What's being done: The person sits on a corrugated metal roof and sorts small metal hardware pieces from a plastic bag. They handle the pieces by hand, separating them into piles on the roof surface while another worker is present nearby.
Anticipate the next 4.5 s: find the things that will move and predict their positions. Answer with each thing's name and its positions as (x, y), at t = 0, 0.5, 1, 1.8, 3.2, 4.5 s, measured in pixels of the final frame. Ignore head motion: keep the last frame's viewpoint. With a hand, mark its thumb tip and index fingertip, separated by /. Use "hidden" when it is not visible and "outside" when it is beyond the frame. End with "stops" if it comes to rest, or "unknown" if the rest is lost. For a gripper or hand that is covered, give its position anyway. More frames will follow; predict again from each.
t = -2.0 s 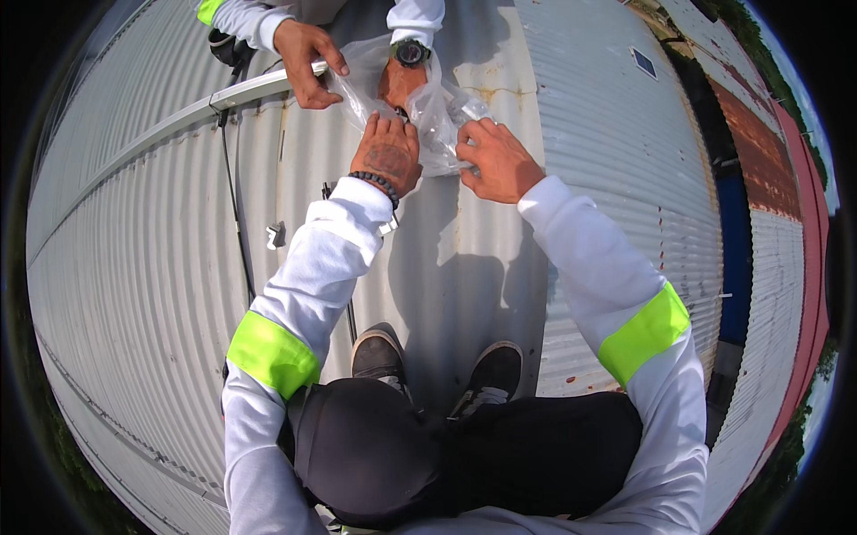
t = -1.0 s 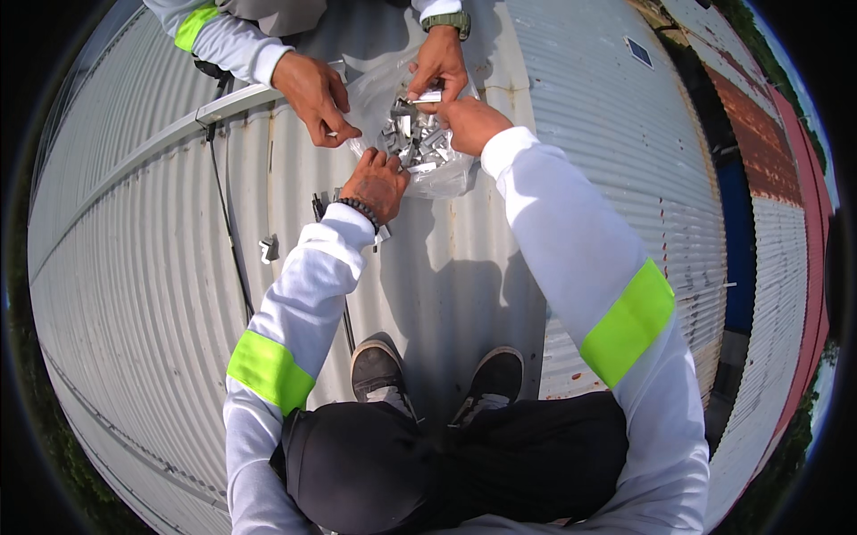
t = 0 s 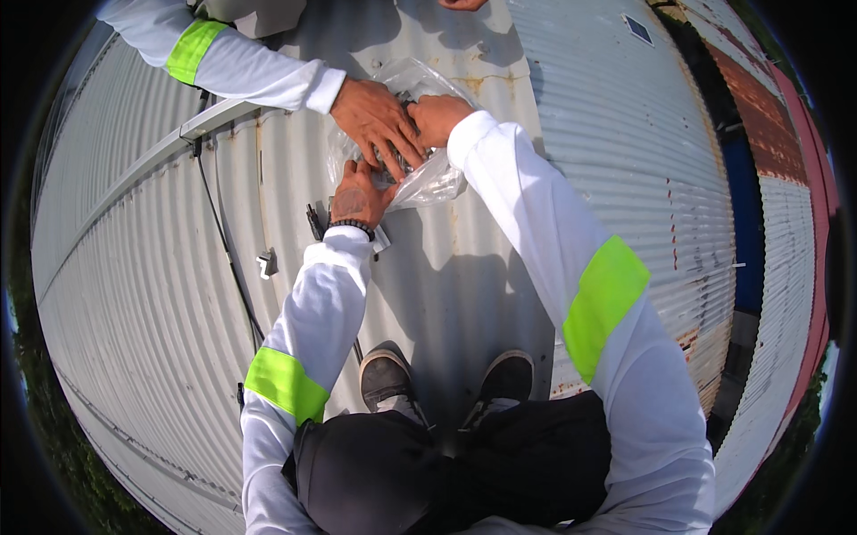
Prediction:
clear plastic bag of metal clamps: (404, 136) (404, 144) (392, 143) (369, 153) stops
handful of aluminium clamps: hidden hidden hidden (457, 113) (330, 264) (373, 254)
left hand: (398, 185)/(371, 168) (385, 189)/(359, 169) (377, 201)/(367, 191) (389, 161)/(398, 163) (299, 267)/(313, 239) (337, 252)/(352, 213)
right hand: (423, 138)/(415, 119) (433, 159)/(422, 133) (430, 152)/(427, 140) (450, 132)/(441, 112) (385, 231)/(388, 237) (376, 210)/(369, 194)

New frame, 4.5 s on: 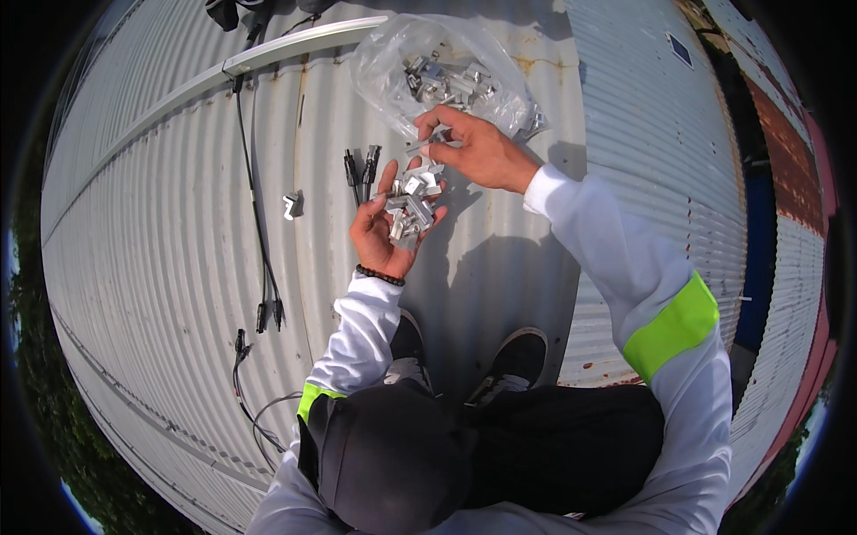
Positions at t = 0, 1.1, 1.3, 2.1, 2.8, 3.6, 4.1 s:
clear plastic bag of metal clamps: (446, 83) (446, 83) (446, 83) (446, 83) (446, 83) (446, 83) (467, 69)
handful of aluminium clamps: (412, 203) (407, 225) (409, 231) (403, 200) (411, 209) hidden hidden
left hand: (377, 195)/(396, 162) (377, 201)/(405, 192) (386, 207)/(408, 199) (401, 190)/(414, 149) (414, 185)/(423, 169) (421, 163)/(438, 121) (439, 157)/(452, 124)
right hand: (426, 158)/(420, 143) (432, 227)/(383, 193) (432, 223)/(384, 203) (429, 140)/(410, 109) (493, 71)/(492, 56) (493, 89)/(481, 76) (494, 83)/(508, 62)

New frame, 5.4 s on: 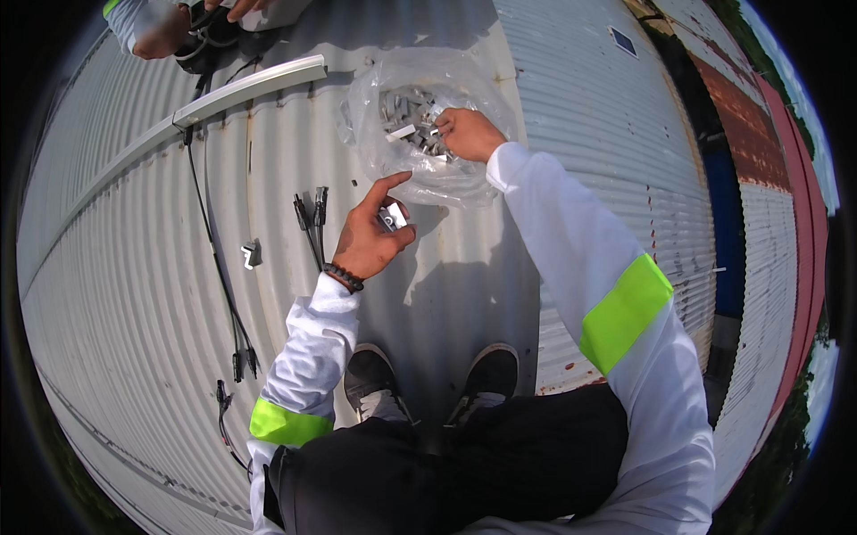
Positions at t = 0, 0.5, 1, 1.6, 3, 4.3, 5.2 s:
handful of aluminium clamps: (392, 217) (397, 283) (423, 294) (419, 295) (415, 290) (413, 293) (366, 266)
left hand: (409, 230)/(409, 183) (384, 262)/(407, 240) (411, 269)/(434, 260) (407, 271)/(430, 264) (413, 265)/(427, 257) (409, 266)/(426, 261) (323, 223)/(370, 200)
right hand: (443, 133)/(435, 122) (485, 143)/(459, 114) (443, 148)/(425, 135) (431, 164)/(423, 152) (429, 137)/(430, 116) (443, 140)/(442, 126) (385, 276)/(357, 247)

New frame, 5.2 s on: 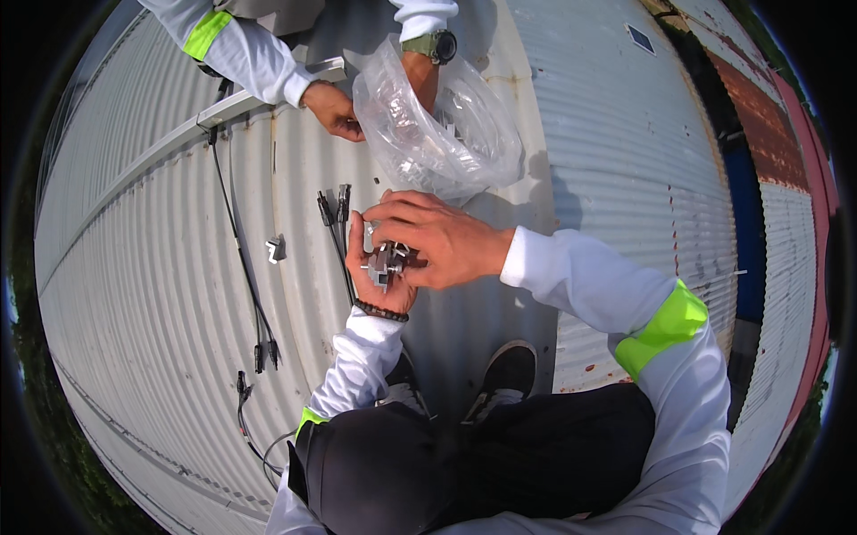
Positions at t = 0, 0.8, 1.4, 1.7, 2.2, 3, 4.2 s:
clear plastic bag of metal clamps: (435, 127) (435, 127) (435, 127) (435, 127) (435, 127) (416, 124) (445, 180)
handful of aluminium clamps: (387, 259) (362, 245) (259, 427) (320, 508) hidden hidden hidden
left hand: (346, 218)/(392, 196) (322, 238)/(356, 211) (249, 429)/(261, 395) (317, 508)/(323, 489) (380, 486)/(372, 471) (277, 411)/(263, 391) (449, 193)/(437, 165)
right hand: (406, 269)/(378, 241) (375, 267)/(362, 219) (431, 290)/(399, 261) (439, 286)/(412, 272) (440, 302)/(415, 282) (440, 140)/(440, 128) (505, 199)/(497, 187)

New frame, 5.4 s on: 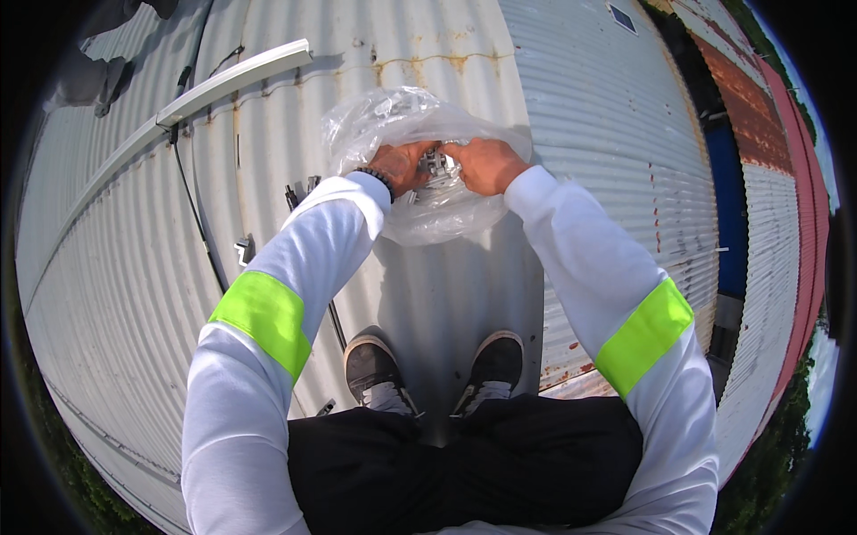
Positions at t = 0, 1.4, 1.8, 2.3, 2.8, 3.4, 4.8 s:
clear plastic bag of metal clamps: (426, 167) (414, 149) (408, 137) (395, 131) (402, 140) (402, 153) (403, 184)
small bunch of aluminium clamps: hidden hidden hidden hidden (427, 106) (443, 132) hidden
left hand: (424, 179)/(433, 142) (395, 141)/(389, 121) (400, 91)/(404, 97) (377, 115)/(373, 91) (371, 141)/(381, 100) (372, 125)/(382, 124) (375, 213)/(379, 179)
right hand: (468, 168)/(449, 150) (436, 154)/(438, 125) (440, 133)/(440, 117) (408, 115)/(410, 91) (415, 112)/(413, 104) (428, 93)/(415, 102) (457, 217)/(444, 210)

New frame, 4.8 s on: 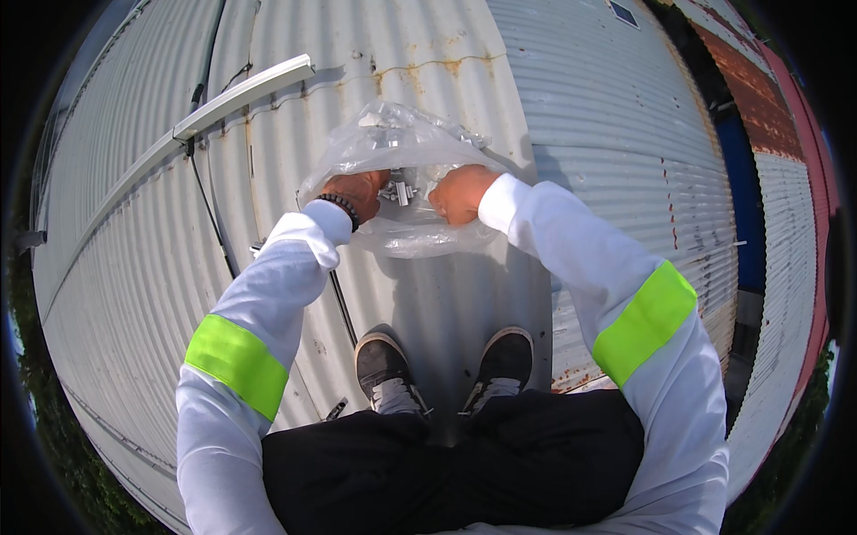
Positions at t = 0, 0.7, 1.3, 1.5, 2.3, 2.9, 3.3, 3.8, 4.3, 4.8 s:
clear plastic bag of metal clamps: (406, 185) (426, 154) (456, 161) (454, 160) (402, 145) (428, 165) (433, 168) (429, 185) (402, 194) (380, 188)
small bunch of aluminium clamps: hidden hidden hidden hidden hidden hidden (455, 157) (434, 144) (405, 161) (395, 161)
left hand: (381, 214)/(384, 182) (412, 146)/(406, 146) (446, 142)/(449, 140) (434, 136)/(436, 135) (328, 169)/(327, 152) (410, 201)/(405, 179) (429, 216)/(424, 198) (410, 245)/(418, 212) (364, 254)/(372, 232) (356, 224)/(349, 212)
right hand: (459, 214)/(448, 209) (487, 147)/(478, 138) (500, 130)/(499, 126) (469, 139)/(456, 131) (455, 132)/(458, 128) (461, 137)/(455, 118) (468, 149)/(467, 124) (410, 111)/(401, 123) (382, 118)/(369, 130) (372, 116)/(362, 129)

